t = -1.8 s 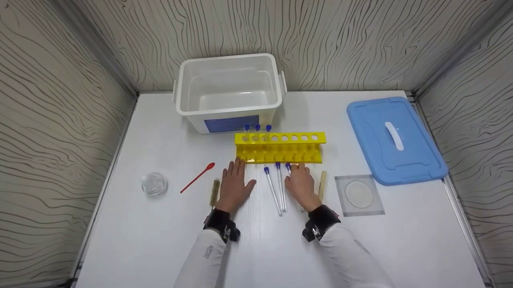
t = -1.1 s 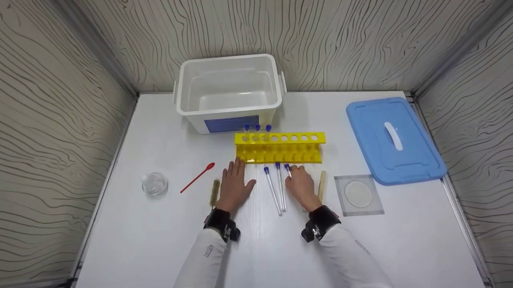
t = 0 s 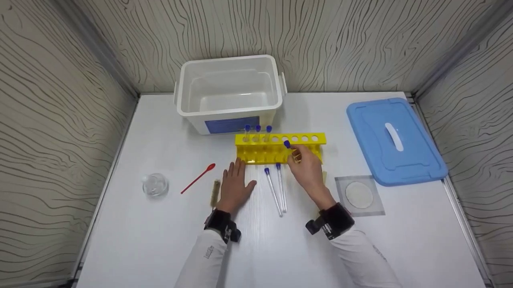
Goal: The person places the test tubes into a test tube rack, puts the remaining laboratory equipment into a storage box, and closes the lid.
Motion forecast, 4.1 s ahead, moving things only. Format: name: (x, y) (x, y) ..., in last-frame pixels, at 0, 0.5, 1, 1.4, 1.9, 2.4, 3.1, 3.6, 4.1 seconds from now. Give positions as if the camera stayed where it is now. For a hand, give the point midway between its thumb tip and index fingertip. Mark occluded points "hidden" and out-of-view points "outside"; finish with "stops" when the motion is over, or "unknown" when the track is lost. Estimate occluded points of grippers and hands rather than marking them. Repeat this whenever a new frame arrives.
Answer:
clear test tube with blue cap: (297, 162) (298, 146) (293, 134) (284, 128) (278, 135) (275, 140) stops
right hand: (296, 159) (301, 142) (300, 132) (293, 130) (286, 132) (283, 136) (281, 140) (288, 143) (289, 154)

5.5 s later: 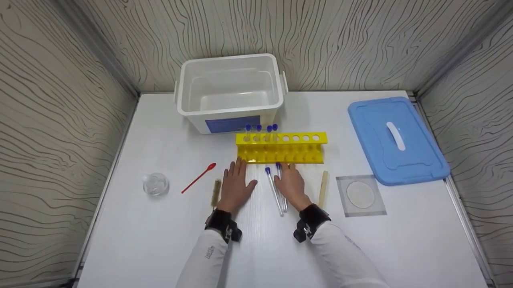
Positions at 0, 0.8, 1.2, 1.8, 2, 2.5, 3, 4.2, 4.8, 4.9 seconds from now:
clear test tube with blue cap: (283, 188) (289, 188) (291, 180) (296, 165) (297, 161) (296, 149) (295, 139) (291, 129) (288, 137) (287, 138)
right hand: (284, 176) (288, 180) (289, 176) (295, 162) (297, 156) (300, 143) (302, 135) (299, 127) (297, 133) (296, 135)

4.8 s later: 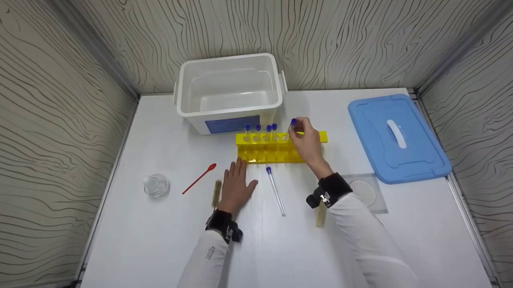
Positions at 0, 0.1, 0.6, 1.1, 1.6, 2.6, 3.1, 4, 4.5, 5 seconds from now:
right hand: (296, 133) (296, 134) (294, 138) (293, 140) (296, 143) (282, 170) (277, 178) (278, 186) (282, 187) (283, 183)

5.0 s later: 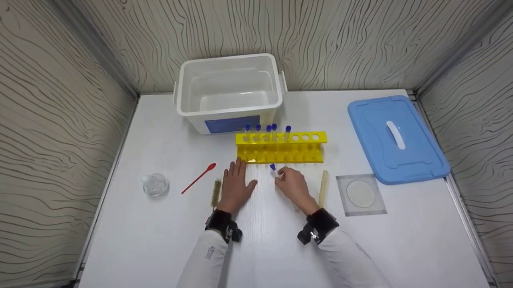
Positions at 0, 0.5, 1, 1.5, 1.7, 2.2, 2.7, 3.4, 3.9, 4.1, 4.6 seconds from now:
clear test tube with blue cap: (285, 187) (291, 177) (297, 161) (301, 144) (302, 137) (303, 125) (297, 133) (295, 139) stops
right hand: (283, 184) (289, 172) (302, 156) (308, 140) (310, 135) (310, 125) (304, 130) (302, 137) (302, 140) stops

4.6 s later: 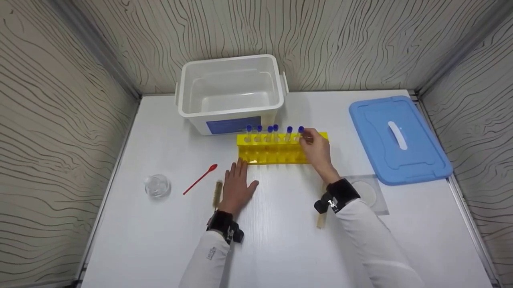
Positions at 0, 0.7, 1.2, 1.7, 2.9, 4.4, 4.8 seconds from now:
clear test tube with blue cap: (275, 142) (275, 142) (275, 142) (274, 143) (250, 142) (227, 145) (223, 145)
clear test tube with blue cap: (286, 143) (286, 143) (286, 143) (285, 143) (260, 142) (237, 146) (233, 145)
clear test tube with blue cap: (297, 142) (295, 142) (295, 142) (294, 143) (270, 141) (246, 146) (242, 146)
yellow test tube rack: (282, 149) (282, 149) (282, 149) (281, 149) (257, 148) (236, 151) (232, 151)
right hand: (307, 141) (321, 143) (322, 148) (324, 151) (298, 151) (291, 147) (291, 137)

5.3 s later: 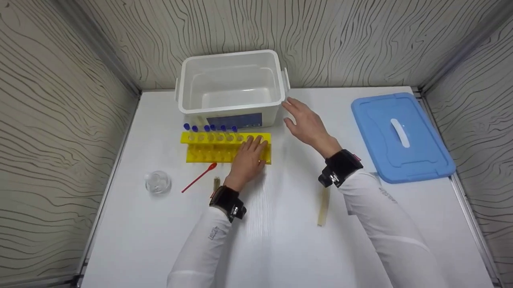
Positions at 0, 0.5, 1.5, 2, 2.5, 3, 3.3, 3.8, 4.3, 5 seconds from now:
clear test tube with blue cap: (218, 142) (209, 142) (179, 144) (161, 145) (151, 146) stops
clear test tube with blue cap: (228, 142) (219, 142) (189, 143) (170, 144) (161, 145) stops
clear test tube with blue cap: (237, 142) (230, 143) (199, 142) (181, 142) (171, 143) stops
yellow test tube rack: (227, 148) (219, 148) (190, 149) (172, 149) (163, 150) stops
white plastic storage box: (232, 90) (232, 90) (232, 90) (232, 90) (232, 90) (233, 90) (237, 92) (248, 97) (257, 100) (264, 105)
left hand: (271, 158) (263, 157) (232, 153) (214, 151) (206, 150) (205, 150) (206, 150) (205, 145) (212, 130) (221, 112)
right hand: (290, 118) (280, 121) (280, 122) (281, 119) (280, 117) (282, 116) (286, 118) (300, 123) (307, 129) (315, 137)

